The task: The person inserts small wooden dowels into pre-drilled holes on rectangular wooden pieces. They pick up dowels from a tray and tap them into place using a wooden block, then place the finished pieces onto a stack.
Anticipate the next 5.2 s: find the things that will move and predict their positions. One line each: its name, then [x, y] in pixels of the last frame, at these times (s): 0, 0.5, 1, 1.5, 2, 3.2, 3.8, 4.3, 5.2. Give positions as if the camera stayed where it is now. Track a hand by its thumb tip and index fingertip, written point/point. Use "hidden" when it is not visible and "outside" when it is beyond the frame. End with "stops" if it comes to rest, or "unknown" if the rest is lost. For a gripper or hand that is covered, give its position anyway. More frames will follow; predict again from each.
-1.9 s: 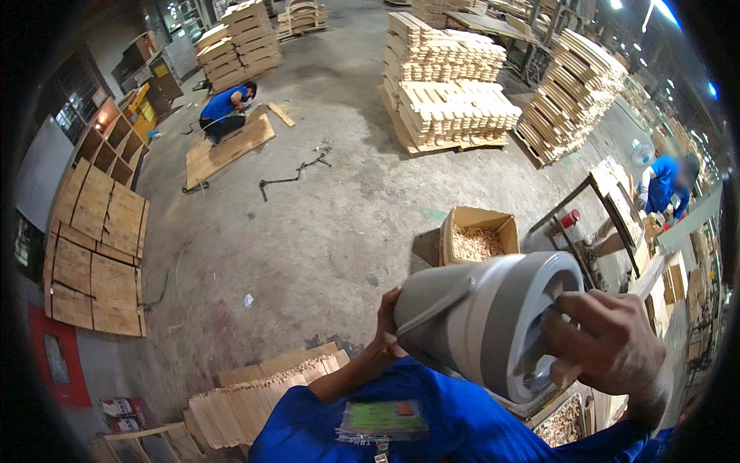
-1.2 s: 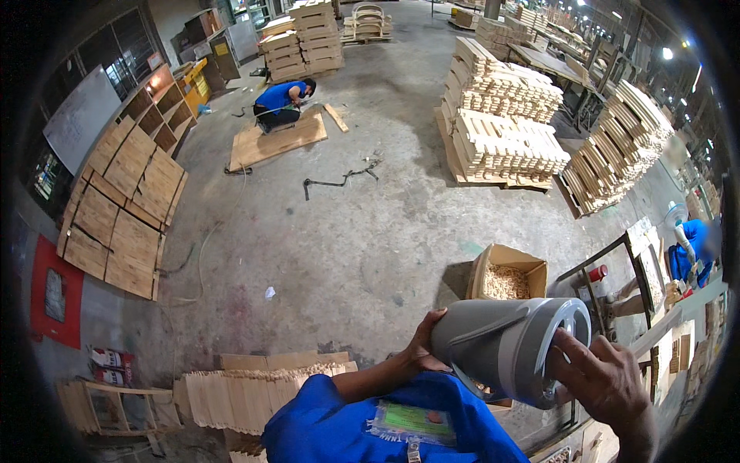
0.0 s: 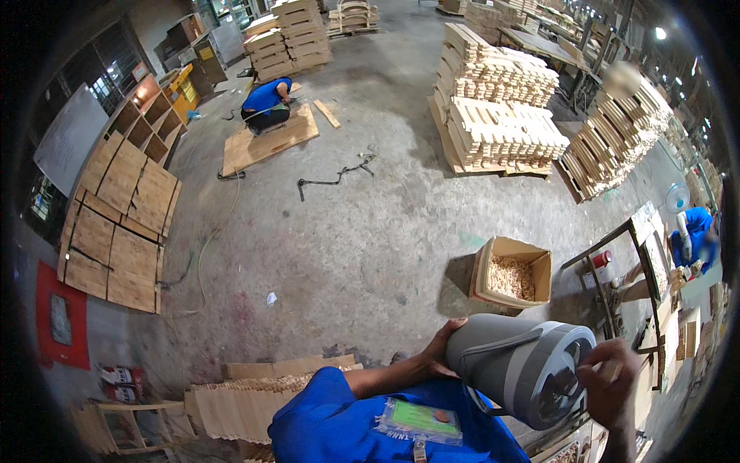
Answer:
grey insulated water jug: [520, 368] [555, 368] [590, 387] [623, 346] [646, 298] [611, 308] [591, 285] [596, 281] [596, 281]
wooden tapping stick: [604, 373] [627, 351] [640, 336] [690, 361] [643, 326] [610, 336] [589, 308] [613, 329] [631, 386]
left hand: [465, 335]/[490, 325] [527, 306]/[540, 317] [591, 329]/[593, 347] [618, 295]/[619, 315] [630, 261]/[636, 278] [595, 296]/[583, 289] [585, 303]/[577, 291] [597, 296]/[590, 291] [624, 346]/[623, 342]
right hand: [578, 368]/[598, 355] [624, 308]/[605, 311] [635, 342]/[633, 335] [684, 348]/[682, 354] [629, 317]/[644, 296] [611, 312]/[610, 312] [590, 294]/[591, 293] [609, 304]/[607, 313] [639, 389]/[633, 386]

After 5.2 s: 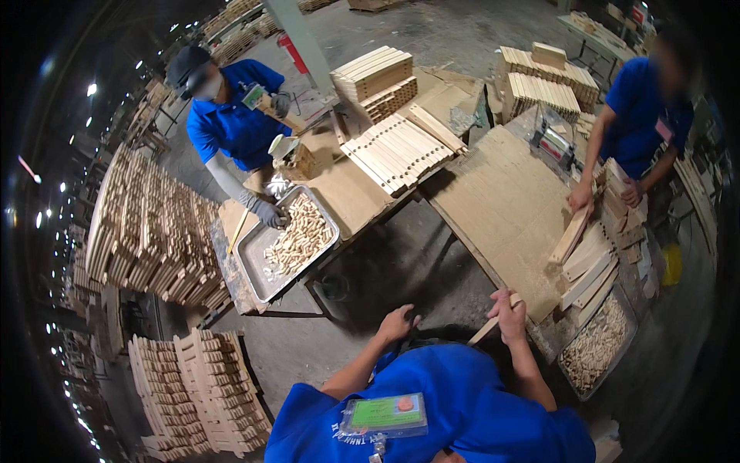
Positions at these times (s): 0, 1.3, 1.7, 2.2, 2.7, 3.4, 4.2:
wooden tapping stick: [494, 321] [486, 257] [486, 255] [534, 252] [559, 258] [585, 346] [586, 364]
bundle of drilled wooden pieces: [376, 168] [369, 161] [384, 166] [526, 197] [572, 249] [582, 256] [589, 253]
left hand: [422, 316]/[414, 302] [375, 192]/[395, 176] [379, 197]/[400, 175] [504, 237]/[513, 209] [545, 278]/[556, 248] [546, 282]/[560, 250] [552, 284]/[569, 249]
right hand: [502, 288]/[493, 297] [471, 244]/[471, 251] [472, 248]/[472, 254] [518, 260]/[535, 258] [541, 280]/[565, 262] [578, 348]/[584, 349] [582, 353]/[580, 358]

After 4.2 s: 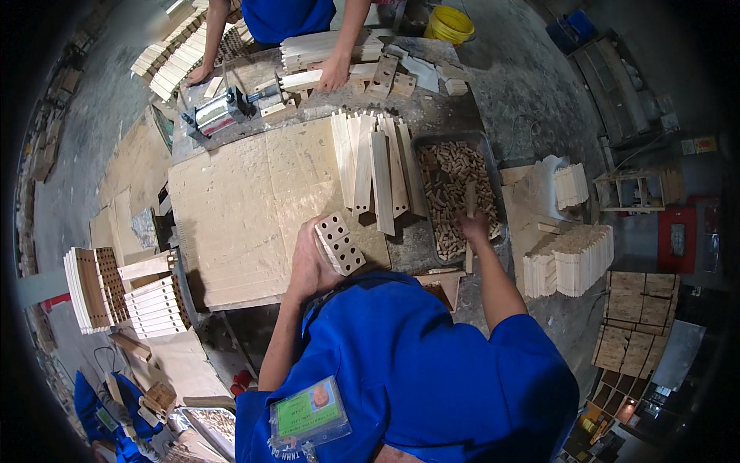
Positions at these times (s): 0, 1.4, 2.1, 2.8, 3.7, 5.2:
wooden tapping stick: [471, 214] [340, 212] [337, 211] [320, 213] [377, 135] [308, 166]
bundle of drilled wooden pieces: [340, 244] [358, 237] [355, 234] [352, 231] [305, 230] [322, 235]
left hand: [352, 262]/[326, 216] [360, 255]/[334, 211] [353, 252]/[331, 213] [351, 249]/[326, 211] [331, 251]/[288, 210] [337, 260]/[301, 211]
right hand: [456, 213]/[460, 214] [360, 216]/[359, 207] [350, 212]/[344, 204] [335, 213]/[328, 202] [400, 199]/[373, 213] [320, 217]/[315, 201]

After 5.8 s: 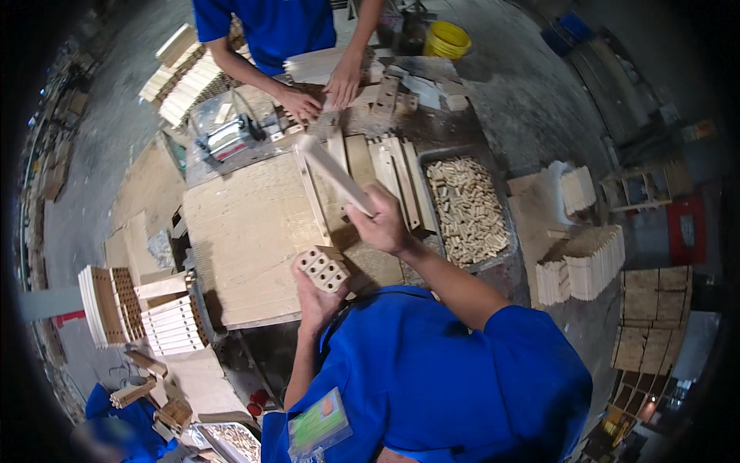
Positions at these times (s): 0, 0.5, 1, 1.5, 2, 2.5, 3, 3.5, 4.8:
wooden tapping stick: [338, 177] [459, 187] [458, 181] [454, 180] [369, 204] [333, 231] [344, 200] [323, 239] [348, 253]
bundle of drilled wooden pieces: [323, 270] [341, 263] [342, 262] [347, 259] [353, 256] [356, 255] [356, 250] [360, 250] [349, 251]
left hand: [348, 280]/[313, 254] [355, 273]/[331, 245] [358, 272]/[334, 244] [364, 273]/[341, 241] [365, 273]/[341, 239] [367, 268]/[343, 234] [366, 267]/[340, 233] [367, 265]/[341, 232] [360, 269]/[331, 239]
right hand: [353, 206]/[353, 195] [452, 206]/[459, 205] [448, 203]/[454, 204] [444, 197]/[450, 193] [375, 237]/[379, 228] [357, 237]/[366, 227] [359, 226]/[358, 215] [353, 239]/[352, 226] [379, 261]/[371, 238]

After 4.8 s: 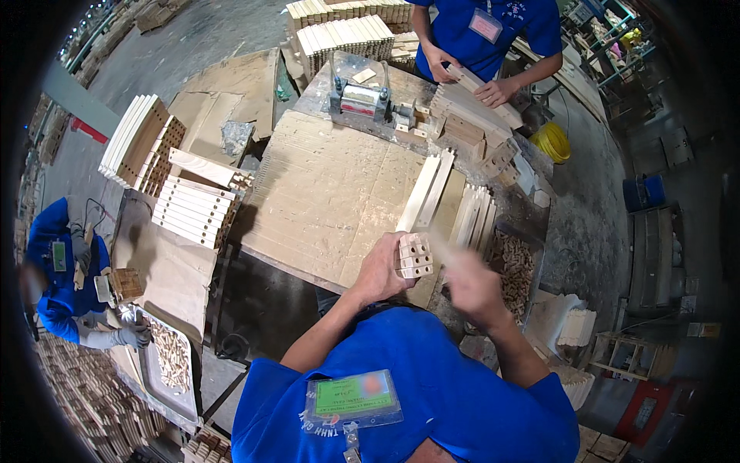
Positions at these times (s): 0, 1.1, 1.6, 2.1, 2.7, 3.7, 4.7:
wooden tapping stick: [444, 252] [412, 177] [507, 272] [497, 270] [505, 270] [420, 245] [414, 243]
bundle of drilled wooden pieces: [415, 256] [363, 247] [380, 253] [389, 259] [396, 261] [422, 271] [423, 266]
left hand: [413, 275]/[408, 237] [385, 261]/[366, 232] [396, 267]/[386, 237] [403, 270]/[399, 246] [409, 269]/[405, 251] [425, 279]/[428, 256] [428, 273]/[427, 255]
right hand: [465, 272]/[468, 251] [399, 215]/[401, 213] [490, 277]/[490, 284] [487, 286]/[496, 283] [492, 282]/[497, 281] [447, 265]/[452, 256] [448, 253]/[451, 245]

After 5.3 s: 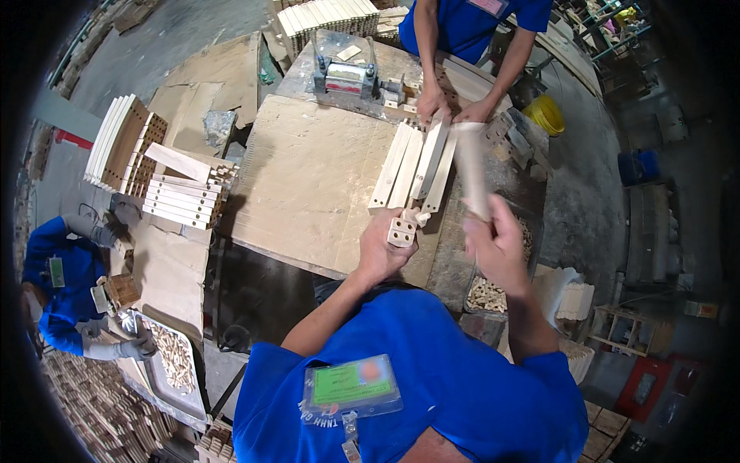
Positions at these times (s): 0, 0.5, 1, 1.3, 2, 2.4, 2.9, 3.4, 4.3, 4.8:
wooden tapping stick: [473, 174] [448, 246] [476, 238] [458, 277] [440, 323] [456, 279] [496, 243] [478, 233] [491, 241] [475, 235]
bundle of drilled wooden pieces: [402, 231] [393, 232] [381, 231] [342, 169] [401, 207] [435, 229] [457, 241] [454, 261] [459, 250] [452, 257]
left hand: [415, 240]/[408, 215] [406, 240]/[399, 214] [395, 240]/[388, 215] [365, 172]/[363, 158] [424, 196]/[415, 194] [452, 245]/[447, 234] [466, 258]/[460, 249] [465, 274]/[460, 269] [459, 260]/[463, 260] [466, 269]/[469, 269]
right hand: [461, 224]/[463, 215] [451, 286]/[457, 271] [454, 295]/[456, 295] [435, 312]/[435, 321] [410, 341]/[421, 341] [428, 296]/[433, 299] [479, 261]/[483, 262] [481, 257]/[474, 252] [477, 257]/[473, 258] [474, 260]/[475, 260]

